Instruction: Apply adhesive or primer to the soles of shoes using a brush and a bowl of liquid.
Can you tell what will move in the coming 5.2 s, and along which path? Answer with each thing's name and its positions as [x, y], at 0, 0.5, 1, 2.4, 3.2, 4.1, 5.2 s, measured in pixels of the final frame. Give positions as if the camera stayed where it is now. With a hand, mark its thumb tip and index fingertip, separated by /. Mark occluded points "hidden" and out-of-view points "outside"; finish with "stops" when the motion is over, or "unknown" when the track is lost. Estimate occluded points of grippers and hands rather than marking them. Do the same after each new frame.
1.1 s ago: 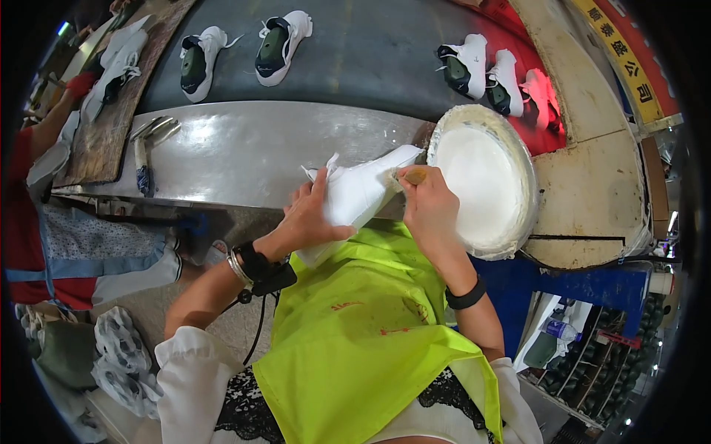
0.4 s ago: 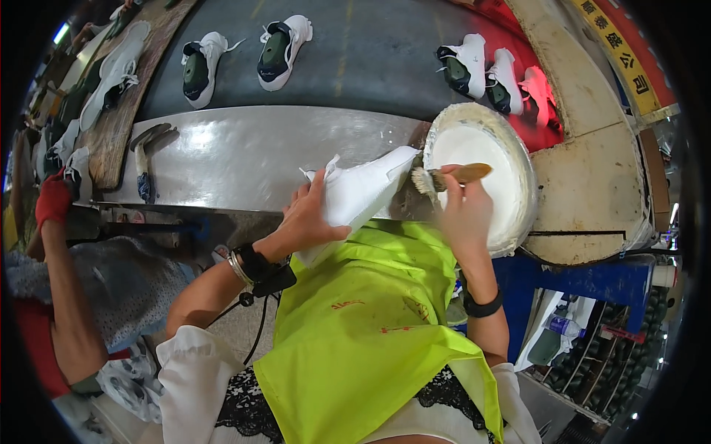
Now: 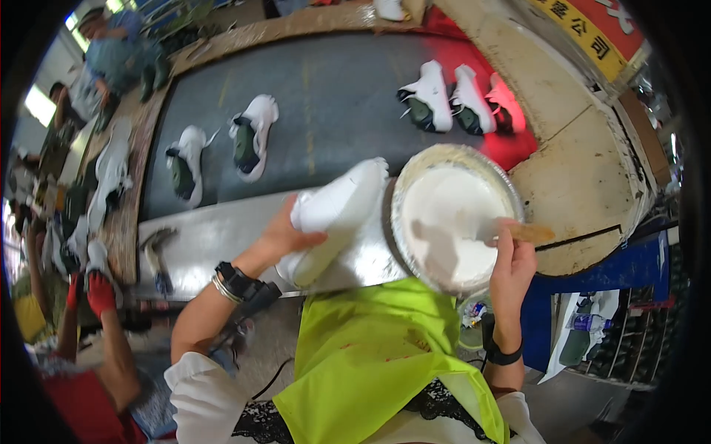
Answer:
wooden-handled glue brush: [514, 232] [506, 213] [500, 223] [470, 216] [406, 164] [458, 231] [460, 247]
white sneaker on green last: [333, 219] [377, 75] [396, 104] stops
white sneaker on green last: [252, 137] [252, 137] [259, 138] [303, 227] [351, 260] [281, 240] [288, 239]
left hand: [320, 234]/[304, 197] [390, 97]/[346, 93] [269, 140]/[237, 139] [287, 265]/[283, 244] [343, 308]/[327, 271] [272, 288]/[259, 252] [300, 250]/[304, 229]
right hand: [501, 234]/[498, 223] [508, 217]/[503, 211] [506, 221]/[501, 213] [470, 210]/[466, 208] [393, 167]/[394, 174] [466, 229]/[456, 219] [469, 245]/[459, 235]

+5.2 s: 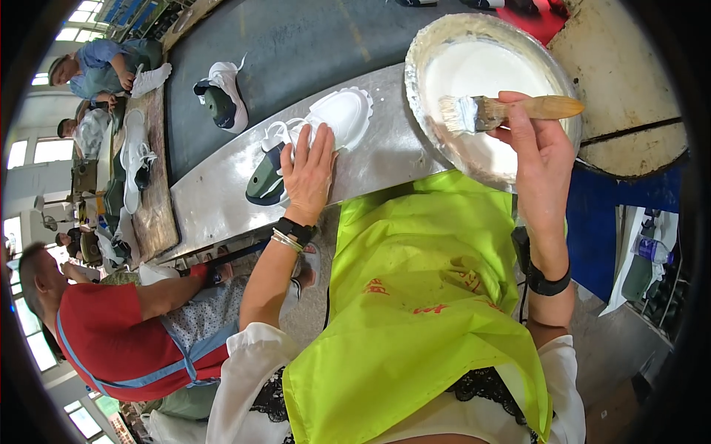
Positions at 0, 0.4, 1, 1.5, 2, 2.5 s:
wooden-handled glue brush: [505, 111] [523, 107] [498, 97] [479, 82] [464, 75] [470, 76]
white sneaker on green last: [311, 144] [309, 147] [296, 131] [305, 146] [314, 139] [313, 148]
left hand: [330, 155]/[328, 131] [360, 200]/[356, 174] [262, 134]/[220, 130] [277, 137]/[226, 135] [331, 112]/[273, 98] [333, 109]/[289, 73]
right hand: [516, 105]/[501, 97] [535, 100]/[518, 92] [509, 90]/[493, 85] [485, 71]/[473, 68] [471, 63]/[458, 64] [478, 61]/[461, 62]

